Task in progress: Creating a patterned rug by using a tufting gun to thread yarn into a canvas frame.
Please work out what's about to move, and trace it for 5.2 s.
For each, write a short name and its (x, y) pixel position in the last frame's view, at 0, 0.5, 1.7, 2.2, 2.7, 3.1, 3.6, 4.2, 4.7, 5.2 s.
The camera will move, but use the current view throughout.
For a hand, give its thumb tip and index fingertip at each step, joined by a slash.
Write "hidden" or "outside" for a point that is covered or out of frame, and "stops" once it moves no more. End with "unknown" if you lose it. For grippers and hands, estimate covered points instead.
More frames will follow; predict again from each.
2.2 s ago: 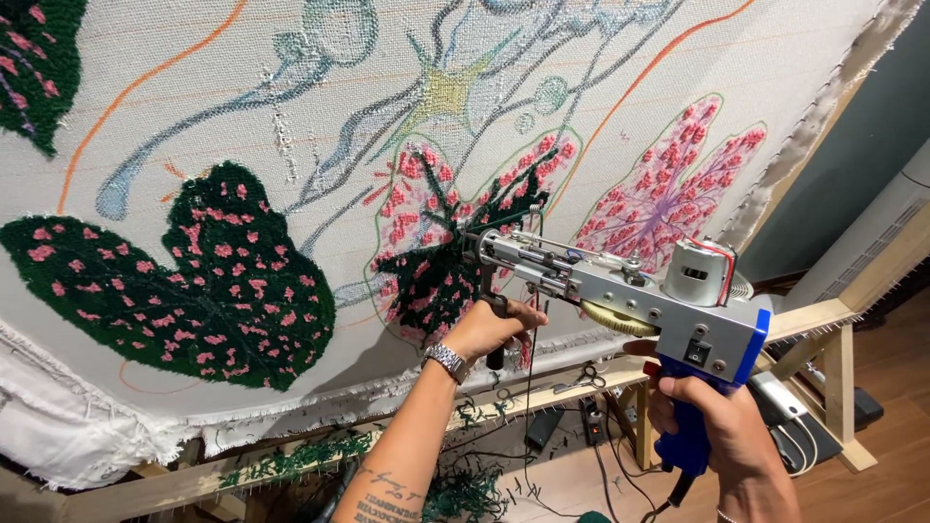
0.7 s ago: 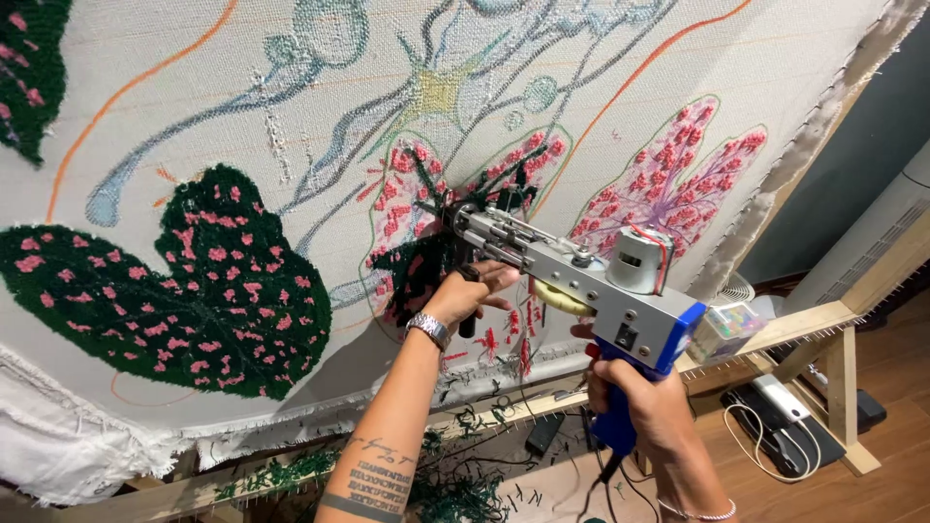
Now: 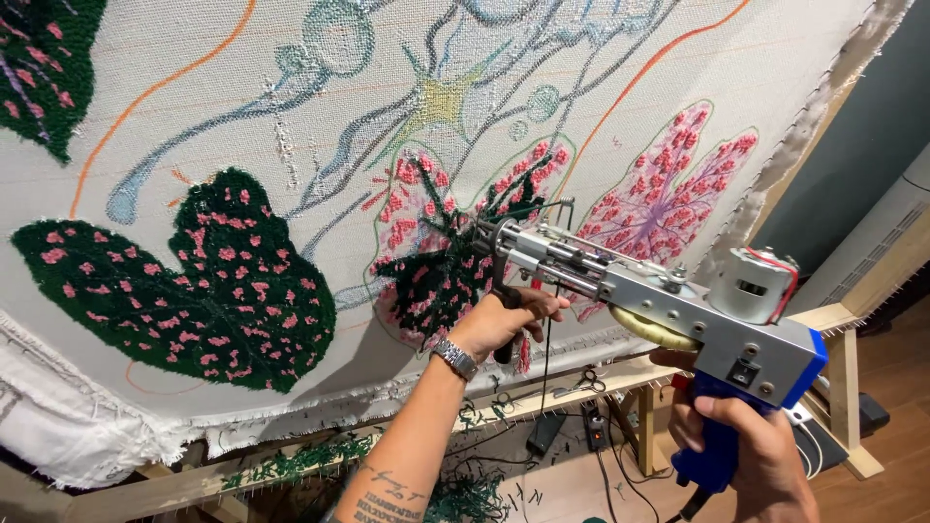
silver and blue tufting gun: (680, 317) (694, 311) (692, 318) (673, 320) (680, 328) (680, 322) (668, 316) (646, 306) (627, 296) (638, 305)
dark green yarn strand: (532, 211) (549, 188) (548, 201) (518, 219) (515, 229) (517, 229) (513, 224) (512, 220) stops
left hand: (553, 302)/(565, 305) (460, 239)/(441, 244) (453, 253)/(447, 257) (542, 319)/(548, 299) (549, 335)/(548, 337) (544, 344)/(535, 343) (543, 313)/(554, 316) (529, 320)/(539, 325) (526, 313)/(535, 316) (534, 313)/(539, 309)
right hand: (705, 400)/(688, 382) (720, 403)/(701, 373) (726, 414)/(696, 379) (713, 412)/(680, 385) (727, 425)/(684, 395) (727, 419)/(681, 387) (713, 404)/(685, 366) (682, 387)/(663, 370) (657, 376)/(633, 356) (671, 387)/(650, 368)

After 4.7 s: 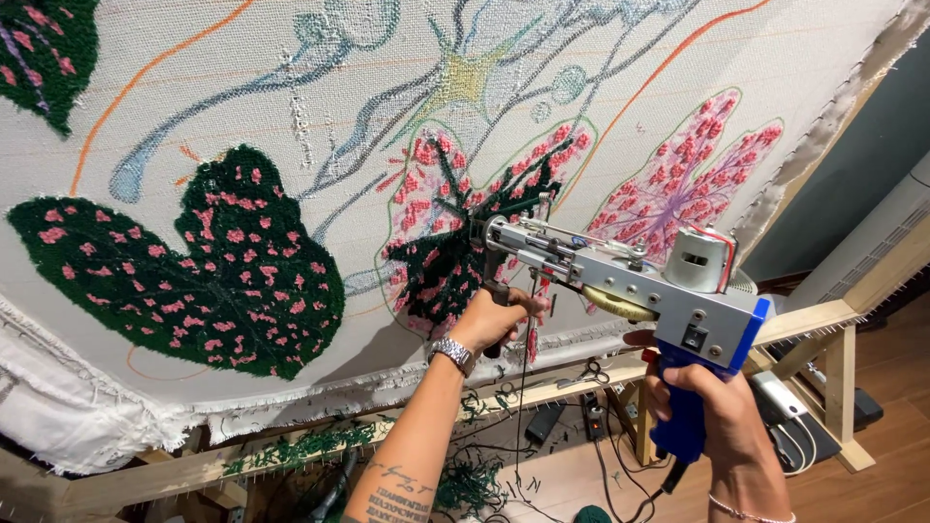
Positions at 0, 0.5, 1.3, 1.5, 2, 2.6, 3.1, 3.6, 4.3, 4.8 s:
silver and blue tufting gun: (642, 291) (652, 300) (611, 286) (582, 282) (579, 286) (599, 291) (684, 310) (660, 301) (621, 284) (578, 286)
dark green yarn strand: (520, 205) (525, 207) (511, 319) (507, 313) (525, 306) (522, 308) (543, 195) (532, 201) (521, 311) (516, 305)
left hand: (536, 305)/(545, 308) (544, 306)/(549, 302) (527, 282)/(523, 285) (514, 268)/(508, 267) (513, 266)/(504, 261) (498, 280)/(508, 260) (555, 296)/(569, 295) (555, 306)/(544, 316) (539, 282)/(532, 285) (513, 264)/(510, 265)
right hand: (672, 373)/(647, 352) (686, 384)/(663, 364) (632, 367)/(610, 336) (599, 362)/(592, 338) (595, 367)/(585, 346) (616, 375)/(604, 340) (712, 400)/(685, 378) (694, 392)/(671, 374) (642, 368)/(619, 339) (587, 367)/(574, 347)

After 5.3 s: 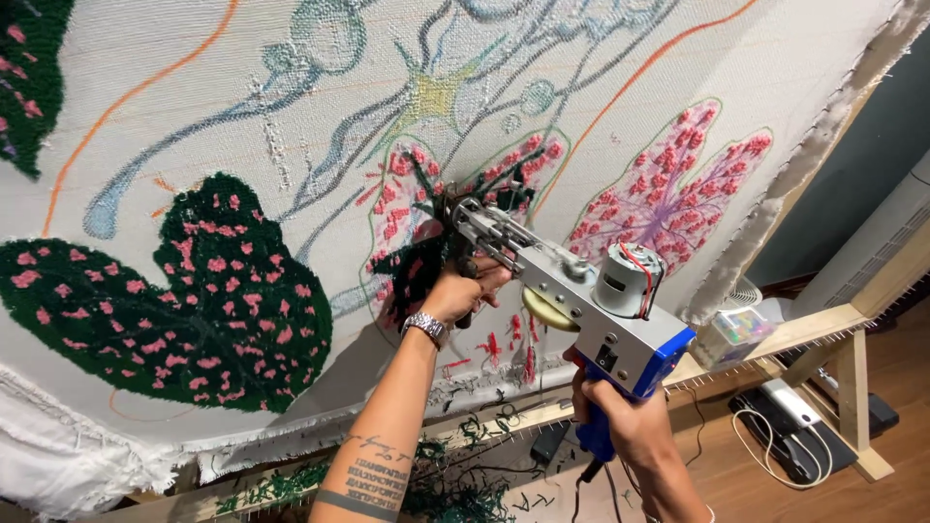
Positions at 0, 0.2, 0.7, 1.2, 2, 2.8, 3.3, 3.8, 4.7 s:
silver and blue tufting gun: (574, 298) (577, 298) (666, 320) (715, 342) (713, 340) (691, 342) (702, 339) (670, 328) (619, 311)
dark green yarn strand: (523, 327) (526, 327) (524, 216) (555, 212) (544, 226) (536, 240) (527, 236) (523, 232) (524, 335)
left hand: (505, 274)/(506, 270) (509, 275)/(507, 268) (543, 313)/(560, 302) (585, 318)/(572, 288) (566, 332)/(587, 331) (543, 362)/(536, 358) (558, 337)/(574, 340) (563, 324)/(555, 341) (532, 296)/(533, 304)
right hand: (589, 384)/(574, 361) (593, 382)/(579, 354) (701, 422)/(674, 394) (754, 448)/(722, 404) (748, 429)/(717, 400) (733, 431)/(700, 404) (741, 424)/(705, 400) (712, 416)/(691, 397) (640, 392)/(623, 374)

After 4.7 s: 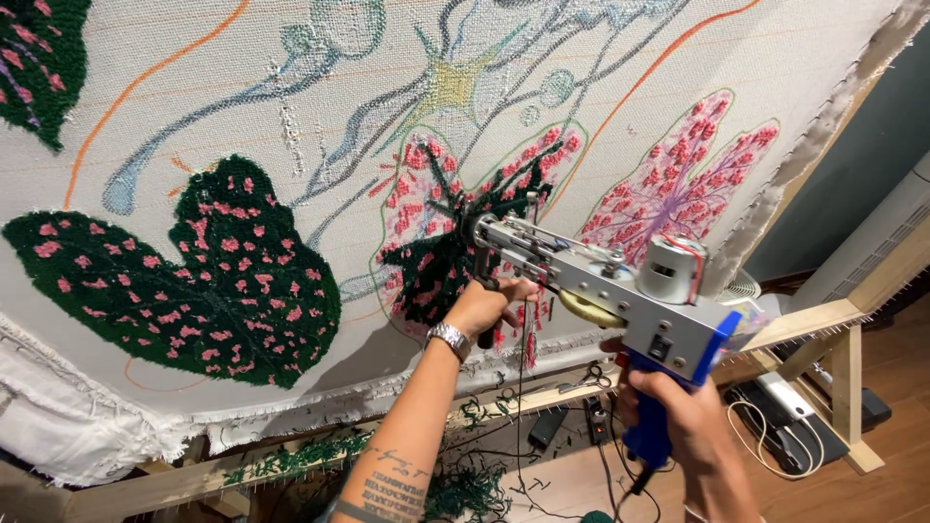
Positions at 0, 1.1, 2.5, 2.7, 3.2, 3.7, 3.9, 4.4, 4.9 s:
silver and blue tufting gun: (618, 298) (586, 287) (741, 347) (700, 327) (464, 343) (458, 370) (461, 371) (465, 377) (472, 385)
dark green yarn strand: (523, 320) (517, 312) (572, 229) (534, 240) (289, 362) (297, 376) (301, 380) (305, 383) (311, 389)
left hand: (532, 282)/(533, 290) (514, 262)/(508, 257) (580, 342)/(606, 324) (556, 330)/(578, 320) (379, 393)/(394, 393) (368, 418)/(379, 413) (372, 418)/(382, 410) (376, 424)/(387, 409) (383, 429)/(395, 417)
right hand: (635, 376)/(620, 359) (598, 368)/(581, 347) (796, 441)/(753, 393) (769, 405)/(728, 366) (500, 251)/(496, 250) (482, 233)/(489, 238) (482, 237)/(491, 239) (482, 225)/(486, 230) (476, 227)/(480, 229)

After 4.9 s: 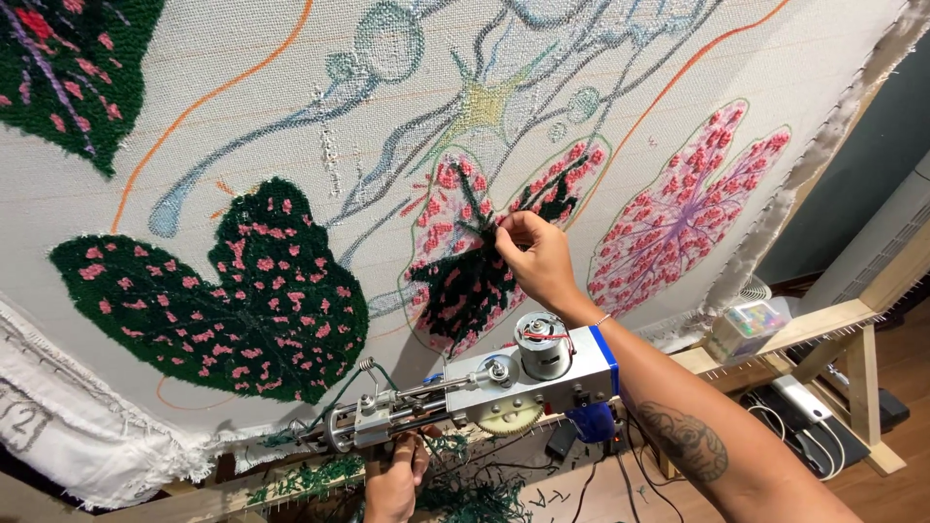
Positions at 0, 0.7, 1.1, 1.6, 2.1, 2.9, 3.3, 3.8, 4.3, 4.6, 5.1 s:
silver and blue tufting gun: (494, 389) (494, 397) (495, 396) (507, 393) (504, 407) (660, 273) (714, 290) (723, 291) (752, 305) stops
dark green yarn strand: (337, 395) (337, 401) (341, 396) (354, 388) (342, 399) (476, 245) (540, 223) (544, 224) (586, 223) (581, 223) (581, 229)
left hand: (408, 434)/(419, 422) (409, 443)/(416, 423) (412, 440)/(427, 429) (419, 435)/(443, 431) (414, 442)/(424, 434) (530, 311)/(547, 295) (584, 319)/(595, 303) (590, 310)/(608, 305) (533, 287)/(526, 272) (544, 276)/(542, 257) (548, 274)/(546, 265)
right hand: (499, 232)/(502, 235) (486, 232)/(492, 229) (505, 247)/(515, 245) (505, 239)/(504, 242) (500, 263)/(509, 274) (740, 330)/(700, 318) (761, 364)/(739, 351) (764, 368)/(736, 353) (795, 389)/(769, 371) (791, 393)/(768, 371) (797, 395)/(761, 367)

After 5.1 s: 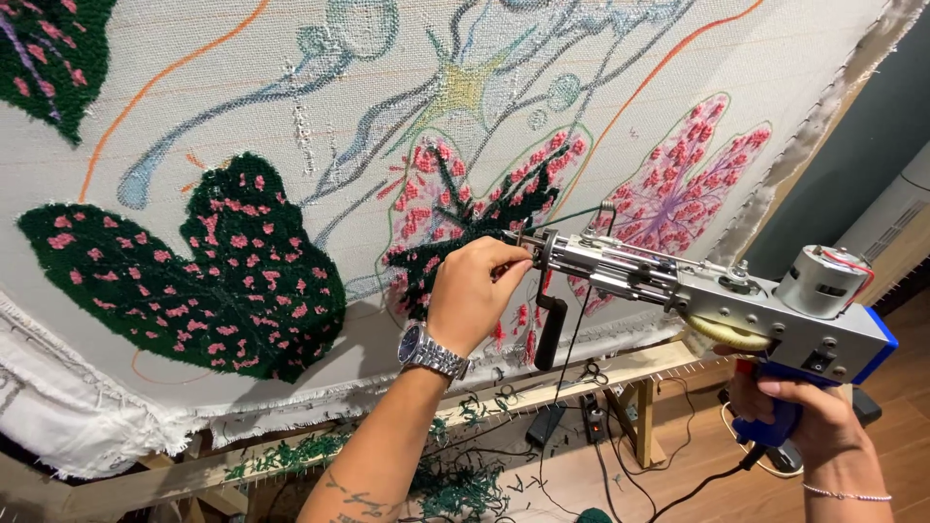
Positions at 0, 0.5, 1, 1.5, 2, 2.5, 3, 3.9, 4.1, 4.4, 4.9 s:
silver and blue tufting gun: (729, 305) (742, 302) (741, 306) (748, 306) (754, 304) (754, 304) (753, 306) (756, 308) (757, 306) (732, 304) (742, 298)
dark green yarn strand: (564, 218) (572, 215) (568, 217) (578, 211) (584, 204) (585, 205) (579, 208) (581, 208) (580, 207) (550, 213) (553, 207)
left hand: (527, 261)/(526, 252) (477, 241)/(477, 244) (505, 255)/(512, 243) (485, 261)/(484, 252) (498, 275)/(507, 266) (494, 272)/(501, 268) (508, 277)/(523, 264) (509, 287)/(520, 264) (537, 312)/(532, 268) (587, 326)/(596, 292) (583, 337)/(600, 333)
right hand: (767, 387)/(735, 359) (776, 384)/(728, 349) (775, 388)/(730, 354) (780, 391)/(732, 347) (793, 387)/(755, 361) (793, 385)/(744, 340) (799, 390)/(759, 366) (803, 393)/(761, 352) (798, 393)/(755, 348) (779, 386)/(740, 363) (796, 384)/(756, 362)

